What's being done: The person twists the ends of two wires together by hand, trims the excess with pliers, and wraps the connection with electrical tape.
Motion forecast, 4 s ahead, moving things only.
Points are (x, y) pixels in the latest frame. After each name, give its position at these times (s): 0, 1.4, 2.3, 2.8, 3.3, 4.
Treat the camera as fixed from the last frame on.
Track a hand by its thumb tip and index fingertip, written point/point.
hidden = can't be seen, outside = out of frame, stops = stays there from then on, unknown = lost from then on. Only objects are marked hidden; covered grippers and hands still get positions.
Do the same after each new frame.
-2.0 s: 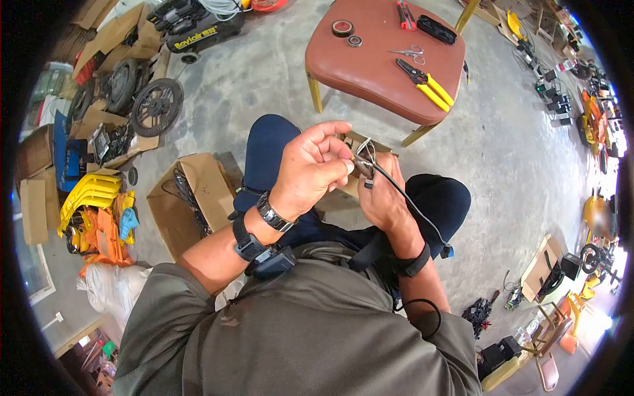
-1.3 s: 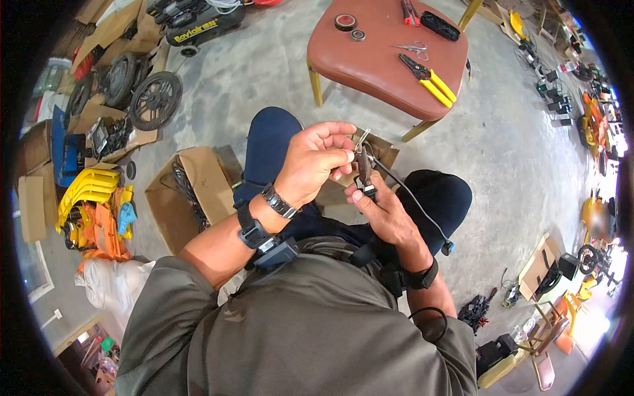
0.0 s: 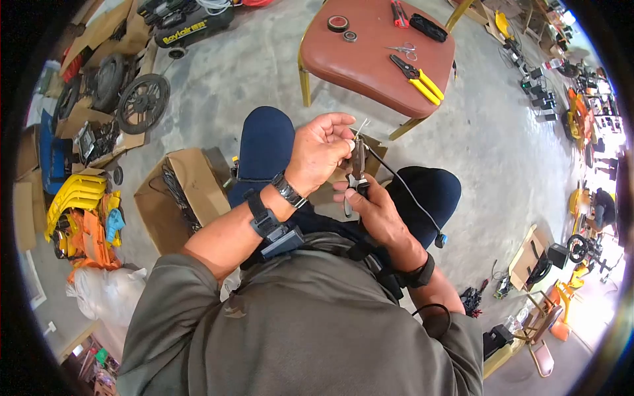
needle-nose pliers with black and gray handles: (356, 178) (364, 191) (367, 200) (374, 175) (381, 162) (376, 187)
black spliced cable with blue connector: (376, 156) (374, 177) (373, 177) (391, 162) (404, 155) (393, 165)
left hand: (351, 144)/(354, 123) (342, 156)/(351, 139) (347, 157)/(359, 141) (365, 139)/(371, 124) (377, 129)/(380, 114) (362, 143)/(373, 126)
right hand: (346, 191)/(344, 179) (359, 214)/(356, 201) (365, 217)/(363, 195) (367, 192)/(379, 162) (374, 174)/(389, 146) (374, 203)/(363, 192)

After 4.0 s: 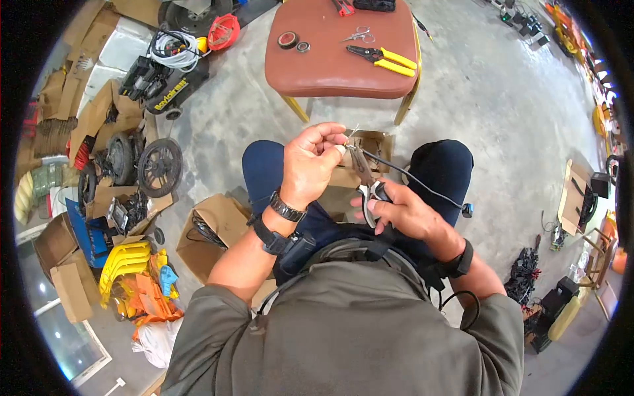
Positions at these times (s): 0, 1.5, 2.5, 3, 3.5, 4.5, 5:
needle-nose pliers with black and gray handles: (369, 185) (367, 208) (363, 174) (361, 169) (362, 179) (374, 199) (370, 202)
black spliced cable with blue connector: (376, 158) (343, 200) (372, 160) (374, 156) (368, 162) (374, 171) (374, 175)
left hand: (338, 148)/(342, 128) (331, 202)/(341, 197) (339, 150)/(342, 131) (340, 147)/(340, 126) (336, 153)/(337, 134) (345, 159)/(345, 138) (349, 166)/(346, 140)
right hand: (369, 202)/(359, 193) (382, 223)/(380, 222) (362, 193)/(367, 164) (361, 187)/(365, 163) (366, 195)/(365, 174) (375, 212)/(368, 213) (372, 215)/(365, 215)

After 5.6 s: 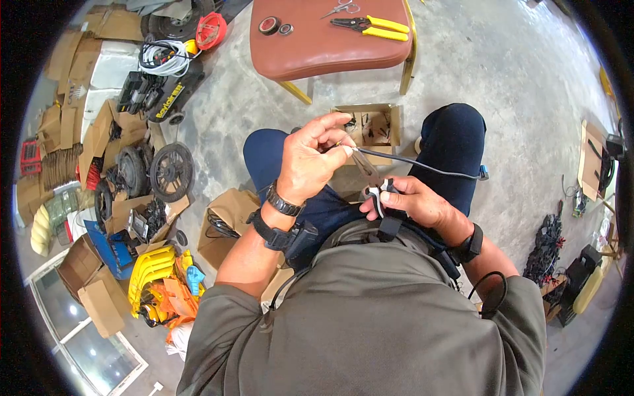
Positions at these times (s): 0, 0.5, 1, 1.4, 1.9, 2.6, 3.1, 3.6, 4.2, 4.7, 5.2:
needle-nose pliers with black and gray handles: (374, 184) (375, 183) (377, 180) (379, 181) (379, 178) (383, 179) (388, 189) (387, 186) (391, 180) (391, 181) (386, 182)
black spliced cable with blue connector: (377, 153) (378, 155) (379, 150) (378, 151) (378, 155) (381, 151) (376, 165) (353, 174) (353, 179) stops
left hand: (348, 151)/(345, 118) (349, 151)/(346, 120) (348, 145)/(342, 117) (348, 148)/(345, 121) (349, 150)/(348, 122) (347, 145)/(346, 120) (344, 162)/(347, 133) (338, 174)/(348, 150) (344, 179)/(354, 161) (342, 188)/(355, 173) (344, 187)/(356, 175)
right hand: (380, 195)/(370, 201) (375, 198)/(369, 206) (375, 194)/(375, 193) (377, 196)/(373, 197) (378, 195)/(379, 194) (385, 197)/(385, 189) (397, 205)/(400, 210) (401, 199)/(407, 205) (407, 188)/(415, 191) (407, 188)/(416, 191) (399, 190)/(413, 193)

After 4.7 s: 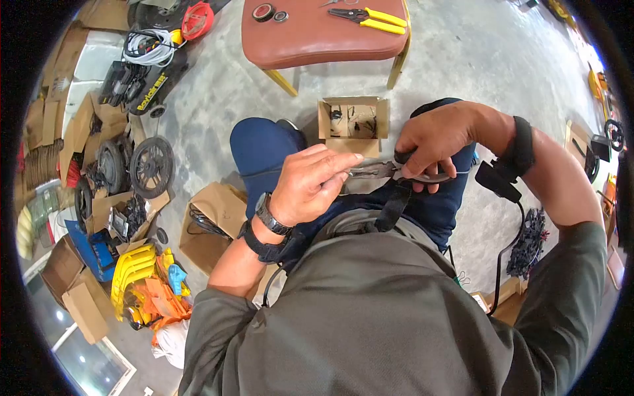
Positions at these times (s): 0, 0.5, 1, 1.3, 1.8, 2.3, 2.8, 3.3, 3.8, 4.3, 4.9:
needle-nose pliers with black and gray handles: (390, 169) (387, 170) (380, 163) (377, 163) (373, 166) (373, 172) (372, 170) (358, 161) (337, 134) (341, 120) (351, 145)
black spliced cable with blue connector: (352, 171) (354, 171) (359, 151) (364, 147) (366, 147) (365, 148) (364, 148) (363, 136) (353, 104) (364, 104) (362, 127)
left hand: (342, 176)/(357, 160) (344, 175)/(358, 162) (332, 151)/(340, 132) (333, 143)/(334, 123) (334, 142)/(335, 121) (332, 145)/(337, 125) (331, 146)/(335, 126) (329, 131)/(326, 109) (313, 99)/(301, 74) (326, 102)/(312, 78) (326, 125)/(318, 95)
right hand: (408, 176)/(414, 180) (400, 178)/(413, 182) (387, 177)/(400, 184) (381, 179)/(393, 190) (378, 183)/(387, 188) (384, 183)/(381, 187) (375, 183)/(378, 184) (364, 182)/(364, 168) (327, 146)/(332, 140) (330, 133)/(332, 115) (342, 162)/(339, 163)

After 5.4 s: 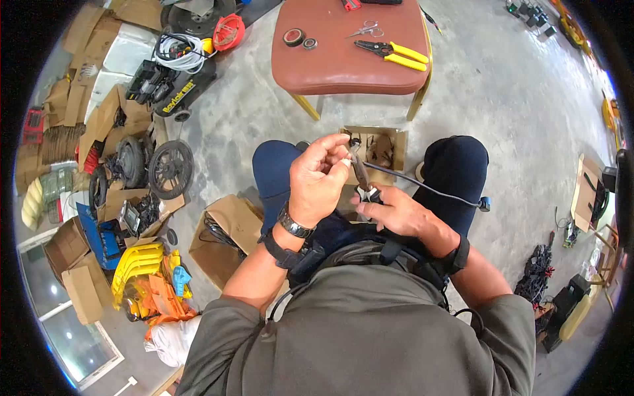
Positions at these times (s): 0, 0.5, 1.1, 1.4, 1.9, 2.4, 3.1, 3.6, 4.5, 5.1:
needle-nose pliers with black and gray handles: (365, 187) (371, 187) (379, 202) (381, 205) (382, 205) (382, 205) (384, 207) (402, 204) (360, 74) (346, 60)
black spliced cable with blue connector: (376, 167) (376, 163) (376, 180) (373, 184) (355, 188) (355, 189) (353, 194) (365, 188) (377, 196) (370, 193)
left hand: (347, 166)/(345, 138) (345, 165)/(342, 139) (341, 177)/(344, 153) (338, 178)/(342, 158) (342, 187)/(347, 170) (341, 187)/(346, 171) (343, 194)/(351, 179) (347, 185)/(349, 165) (351, 190)/(353, 173) (350, 190)/(356, 169)
right hand: (360, 206)/(359, 206) (368, 204)/(370, 202) (380, 218)/(383, 219) (384, 226)/(386, 225) (398, 225)/(392, 222) (396, 222)/(394, 224) (395, 227)/(391, 228) (416, 222)/(404, 215) (368, 88)/(362, 62) (414, 137)/(413, 128)

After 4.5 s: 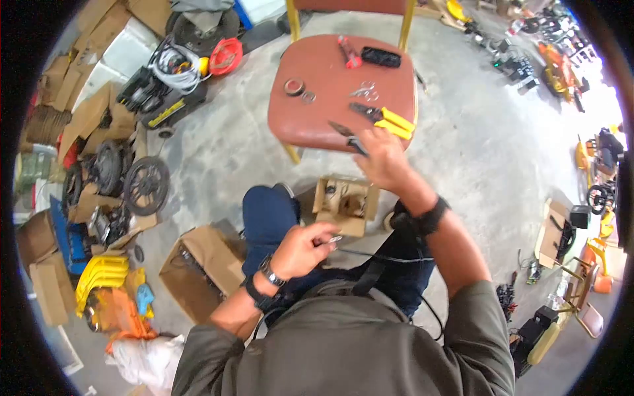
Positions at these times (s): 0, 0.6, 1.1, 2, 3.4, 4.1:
needle-nose pliers with black and gray handles: (353, 141) (340, 121) stops
black spliced cable with blue connector: (355, 252) (349, 250) (352, 257) (336, 260) (338, 256) (348, 244)
left hand: (332, 246)/(335, 231) (332, 246)/(339, 228) (332, 252)/(338, 233) (318, 259)/(323, 241) (316, 253)/(319, 233) (326, 240)/(328, 225)
right hand: (358, 156)/(357, 131) (391, 202)/(391, 193) (402, 208)/(404, 204) (395, 211)/(396, 207) (394, 214)/(395, 209) (354, 137)/(352, 121)

